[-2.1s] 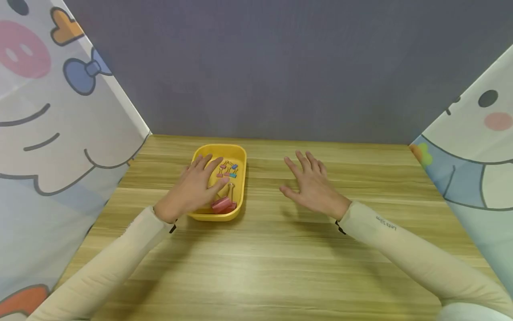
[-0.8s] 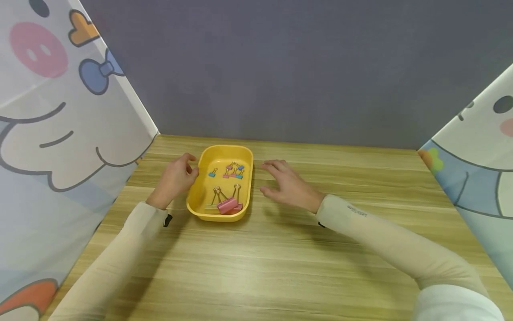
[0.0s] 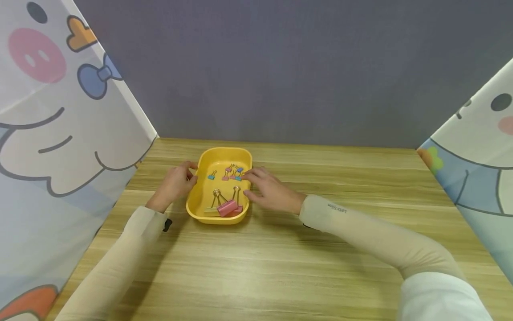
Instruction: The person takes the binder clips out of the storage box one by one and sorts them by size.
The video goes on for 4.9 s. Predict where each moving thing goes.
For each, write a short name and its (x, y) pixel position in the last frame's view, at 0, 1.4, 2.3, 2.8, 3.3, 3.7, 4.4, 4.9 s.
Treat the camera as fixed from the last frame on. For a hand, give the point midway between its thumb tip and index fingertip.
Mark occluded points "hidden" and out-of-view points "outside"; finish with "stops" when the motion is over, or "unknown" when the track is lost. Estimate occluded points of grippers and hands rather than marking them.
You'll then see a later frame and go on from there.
large pink binder clip: (228, 207) (224, 208) (223, 207) (222, 199) (235, 186) (253, 174) (266, 166) (268, 175)
right hand: (240, 187) (226, 209) (226, 209) (225, 201) (238, 190) (255, 177) (269, 172) (270, 177)

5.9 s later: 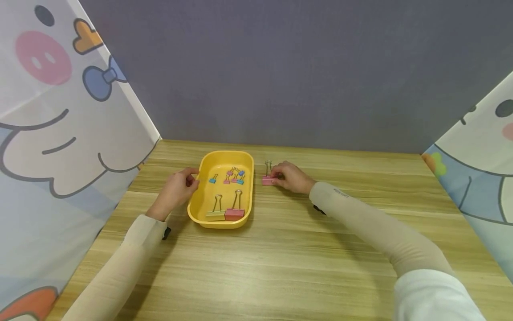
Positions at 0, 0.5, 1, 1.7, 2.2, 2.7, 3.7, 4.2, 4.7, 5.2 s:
right hand: (271, 183) (272, 179) (270, 174) (247, 187) (234, 202) (229, 210) (234, 216) (234, 217) (232, 215) (233, 208)

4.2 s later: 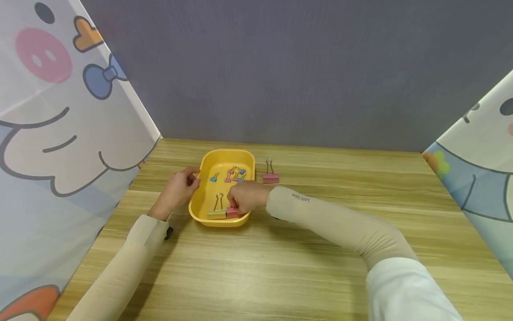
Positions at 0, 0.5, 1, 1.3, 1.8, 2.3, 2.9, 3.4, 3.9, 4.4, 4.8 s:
large pink binder clip: (233, 212) (232, 211) (231, 204) (234, 197) (246, 187) (267, 179) (287, 176) (292, 177) (291, 177) (288, 180) (287, 180)
right hand: (235, 215) (234, 213) (234, 207) (236, 200) (251, 190) (270, 183) (290, 179) (294, 179) (293, 180) (290, 182) (288, 182)

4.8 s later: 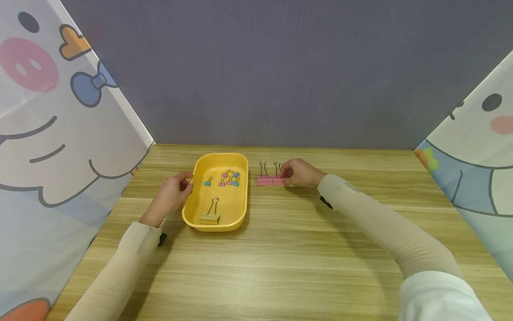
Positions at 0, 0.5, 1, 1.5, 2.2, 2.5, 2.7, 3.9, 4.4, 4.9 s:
right hand: (282, 182) (275, 177) (257, 182) (251, 184) (241, 191) (231, 195) (223, 200) (208, 223) stops

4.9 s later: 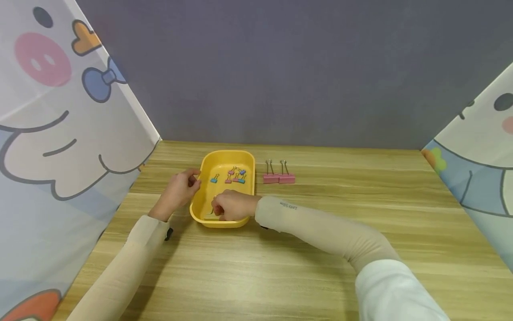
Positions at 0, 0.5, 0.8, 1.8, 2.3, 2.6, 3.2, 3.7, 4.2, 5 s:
large yellow binder clip: (212, 217) (216, 208) (220, 202) (257, 179) (285, 171) (297, 169) (304, 173) (304, 178) stops
right hand: (215, 222) (218, 213) (222, 206) (262, 183) (290, 176) (303, 173) (311, 175) (310, 179) (310, 179) (300, 174)

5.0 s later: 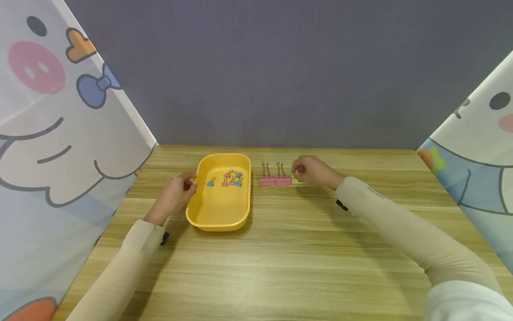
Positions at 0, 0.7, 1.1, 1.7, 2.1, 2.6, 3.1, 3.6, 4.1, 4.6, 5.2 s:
right hand: (295, 176) (281, 173) (268, 171) (250, 173) (237, 179) (230, 183) (224, 183) (219, 187) stops

